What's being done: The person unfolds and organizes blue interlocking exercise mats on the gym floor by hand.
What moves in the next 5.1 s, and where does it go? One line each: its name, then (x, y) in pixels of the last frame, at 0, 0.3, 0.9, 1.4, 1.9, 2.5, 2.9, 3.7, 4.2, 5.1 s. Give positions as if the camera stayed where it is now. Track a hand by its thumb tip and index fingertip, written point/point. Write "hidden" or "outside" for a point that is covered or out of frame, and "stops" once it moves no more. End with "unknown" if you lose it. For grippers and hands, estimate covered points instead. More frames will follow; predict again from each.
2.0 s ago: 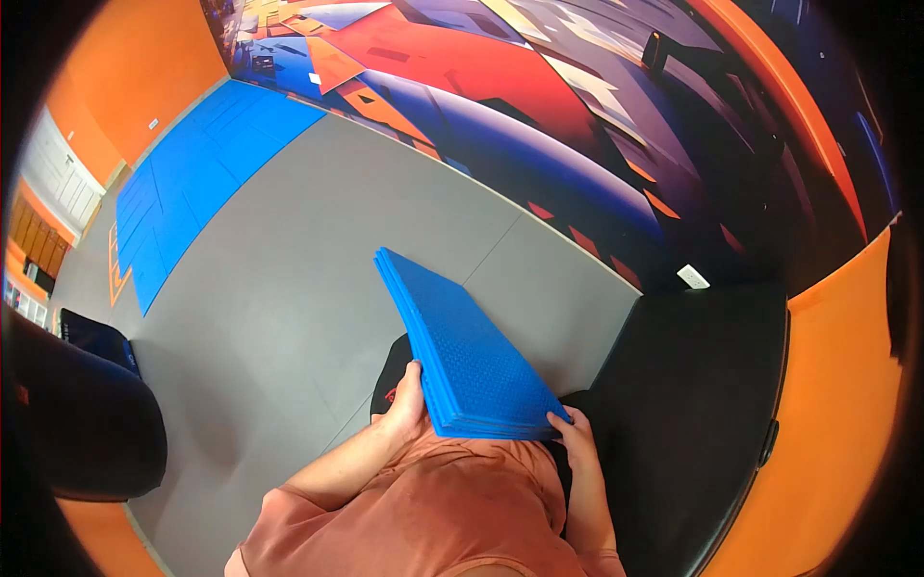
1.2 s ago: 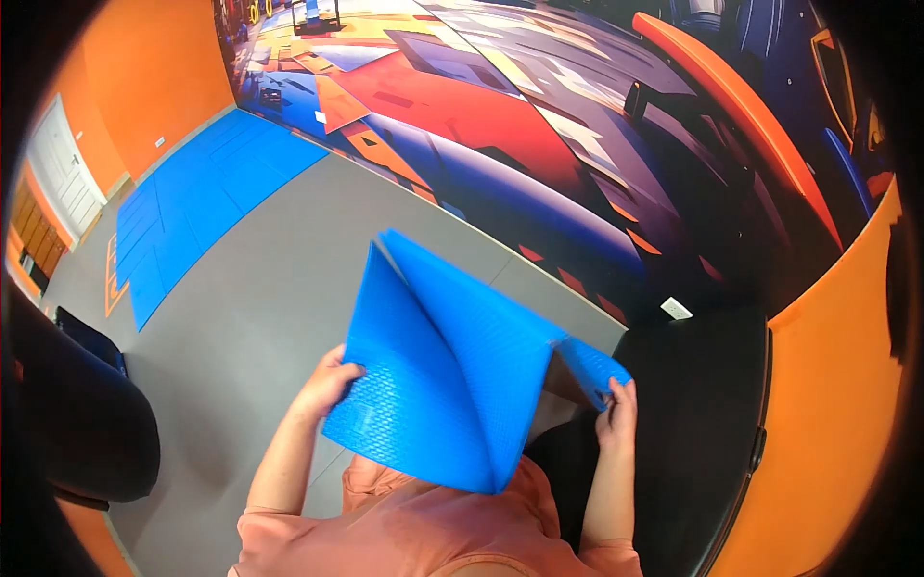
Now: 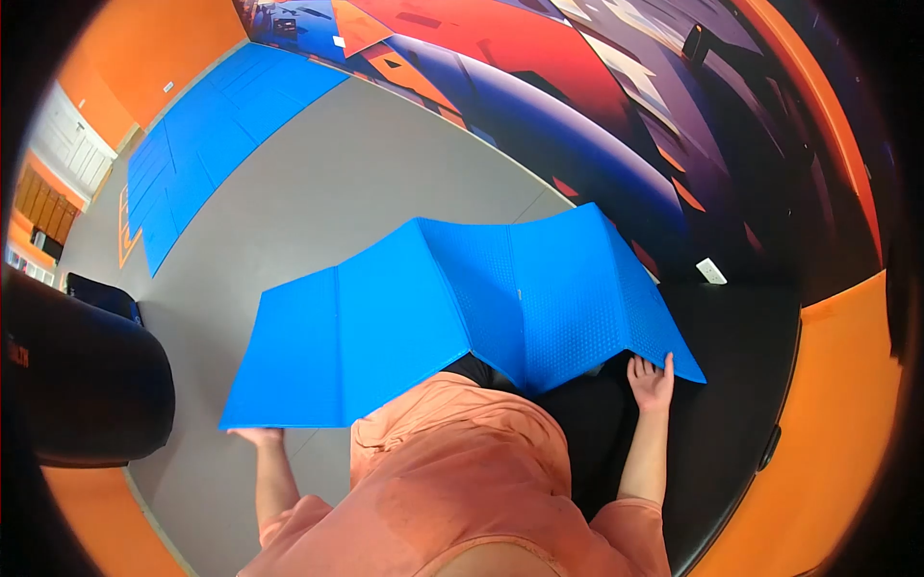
blue folding exercise mat: (469, 296) (471, 292) (503, 308) (359, 357) hidden hidden (140, 52) (116, 93) (124, 115) (149, 87)
left hand: (224, 421)/(241, 385) (286, 383)/(301, 380) (365, 399)/(363, 390) (104, 332)/(124, 326) unknown
right hand: (670, 353)/(655, 348) (654, 343)/(646, 336) (594, 413)/(610, 404) (687, 414)/(677, 411) (859, 258)/(799, 240) unknown

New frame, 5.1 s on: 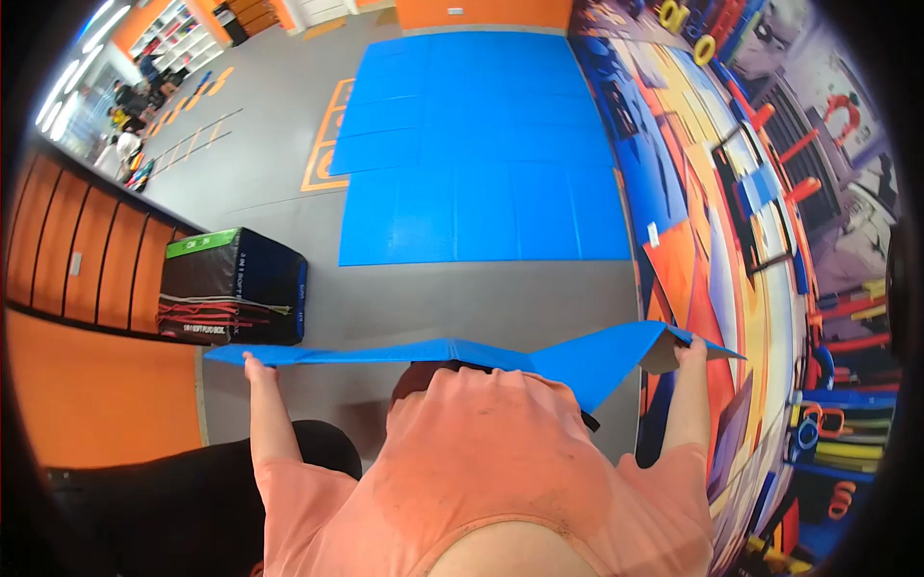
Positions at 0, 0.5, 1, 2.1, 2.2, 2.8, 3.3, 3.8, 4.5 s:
blue folding exercise mat: (484, 355) (447, 315) (452, 253) (529, 259) (526, 262) (517, 314) (461, 317) (467, 316) (498, 336)
left hand: (242, 350)/(254, 345) (208, 304)/(223, 293) (249, 345)/(252, 348) (385, 353)/(382, 360) (406, 331)/(404, 345) (458, 328)/(463, 330) (384, 351)/(386, 347) (416, 369)/(405, 373) (424, 424)/(421, 426)
right hand: (694, 331)/(685, 327) (704, 263)/(696, 260) (682, 278)/(674, 274) (588, 305)/(585, 303) (589, 309)/(585, 309) (675, 332)/(673, 326) (629, 298)/(630, 290) (614, 303)/(614, 298) (603, 355)/(602, 357)

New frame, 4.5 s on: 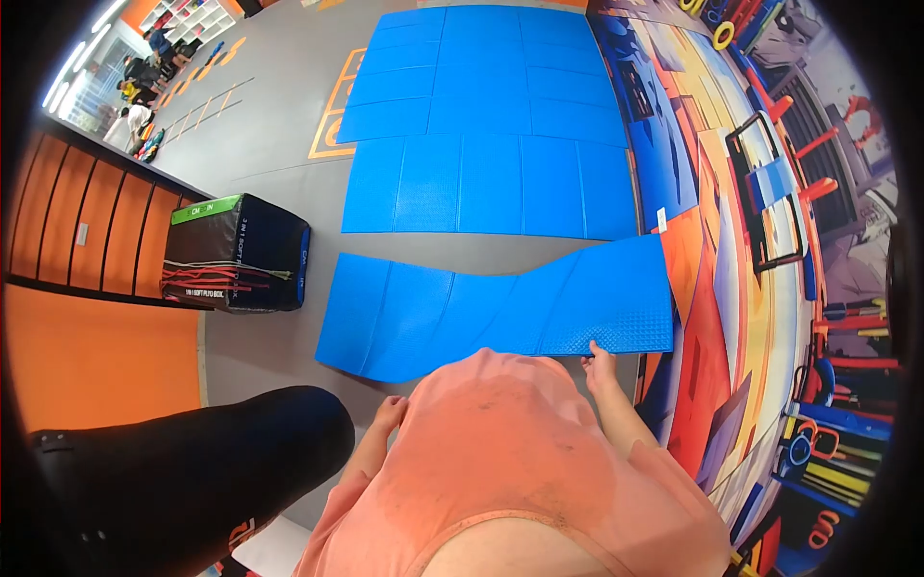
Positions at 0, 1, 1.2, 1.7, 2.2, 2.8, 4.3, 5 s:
blue folding exercise mat: (484, 310) (505, 388) (485, 345) (485, 345) (485, 345) (485, 345) (494, 279) (494, 276)
left hand: (405, 395)/(404, 397) (455, 531)/(448, 524) (485, 538)/(478, 531) (485, 534)/(476, 526) (461, 459)/(453, 451) (454, 396)/(458, 401) (491, 318)/(476, 308) (490, 319)/(475, 309)
right hand: (592, 339)/(591, 342) (615, 441)/(606, 439) (624, 450)/(623, 445) (634, 478)/(633, 472) (611, 438)/(626, 428) (564, 406)/(579, 393) (587, 318)/(599, 316) (584, 317)/(598, 316)

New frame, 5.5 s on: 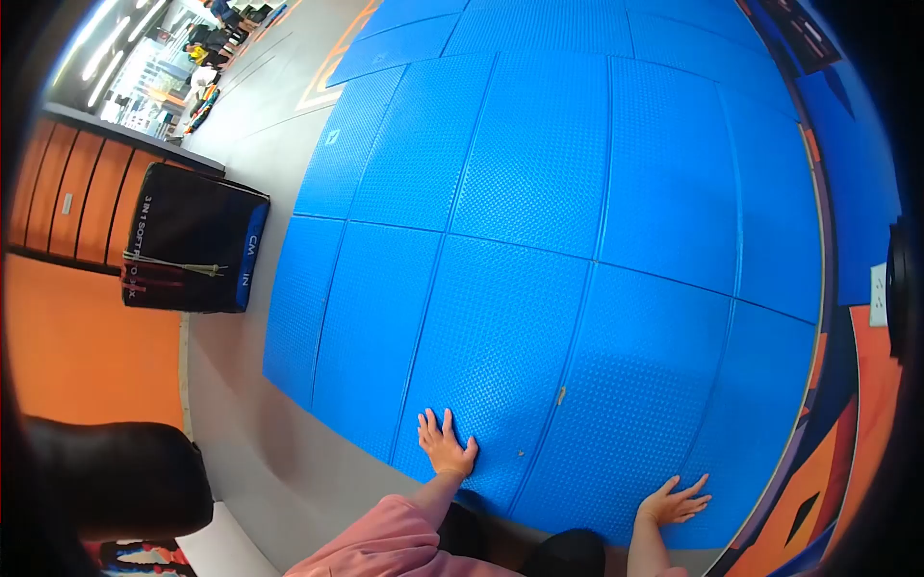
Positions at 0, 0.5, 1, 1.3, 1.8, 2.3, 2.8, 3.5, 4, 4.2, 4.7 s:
blue folding exercise mat: (498, 364) (460, 460) (467, 476) (476, 460) (481, 432) (477, 452) stops
left hand: (473, 438)/(446, 411) (424, 528)/(419, 501) outside outside outside outside outside/(454, 573) stops
right hand: (683, 479)/(709, 478) (683, 508)/(702, 502) (681, 551)/(669, 538) (677, 545)/(670, 530) (657, 561)/(654, 541) outside outside stops

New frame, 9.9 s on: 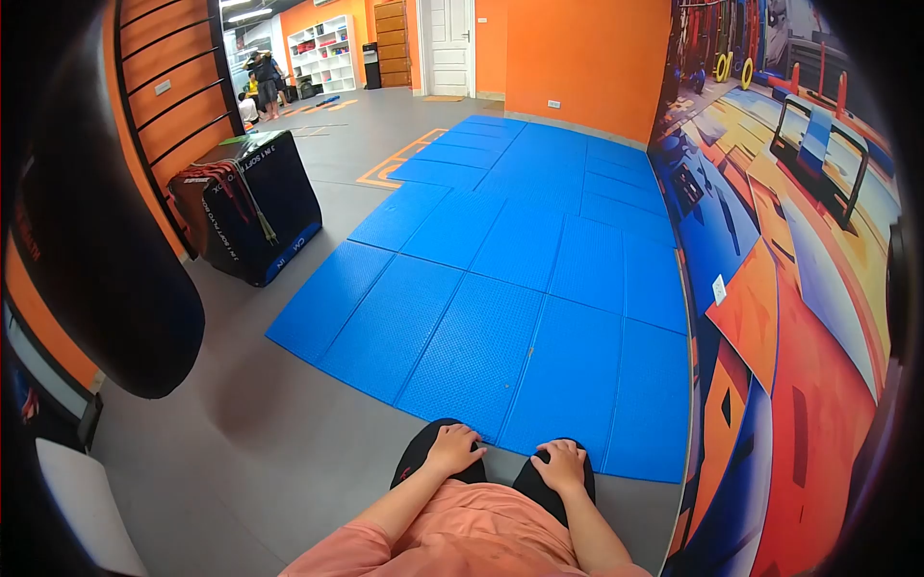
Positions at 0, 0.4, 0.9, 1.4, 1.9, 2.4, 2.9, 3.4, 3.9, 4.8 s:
blue folding exercise mat: (482, 352) (482, 352) (482, 352) (488, 354) (480, 354) (472, 352) (477, 356) (484, 354) (475, 351) (527, 365)
left hand: (484, 450)/(476, 439) (485, 450)/(477, 440) (485, 451)/(477, 440) (481, 455)/(476, 445) (478, 453)/(470, 443) (477, 452)/(468, 442) (482, 452)/(472, 443) (483, 446)/(473, 441) (488, 451)/(476, 441) (493, 462)/(494, 433)
right hand: (535, 458)/(542, 450) (535, 459)/(542, 450) (535, 459)/(542, 449) (617, 459)/(606, 472) (622, 463)/(612, 469) (614, 436)/(605, 430) (608, 447)/(599, 441) (614, 413)/(610, 411) (616, 384)/(600, 380) (702, 349)/(694, 335)

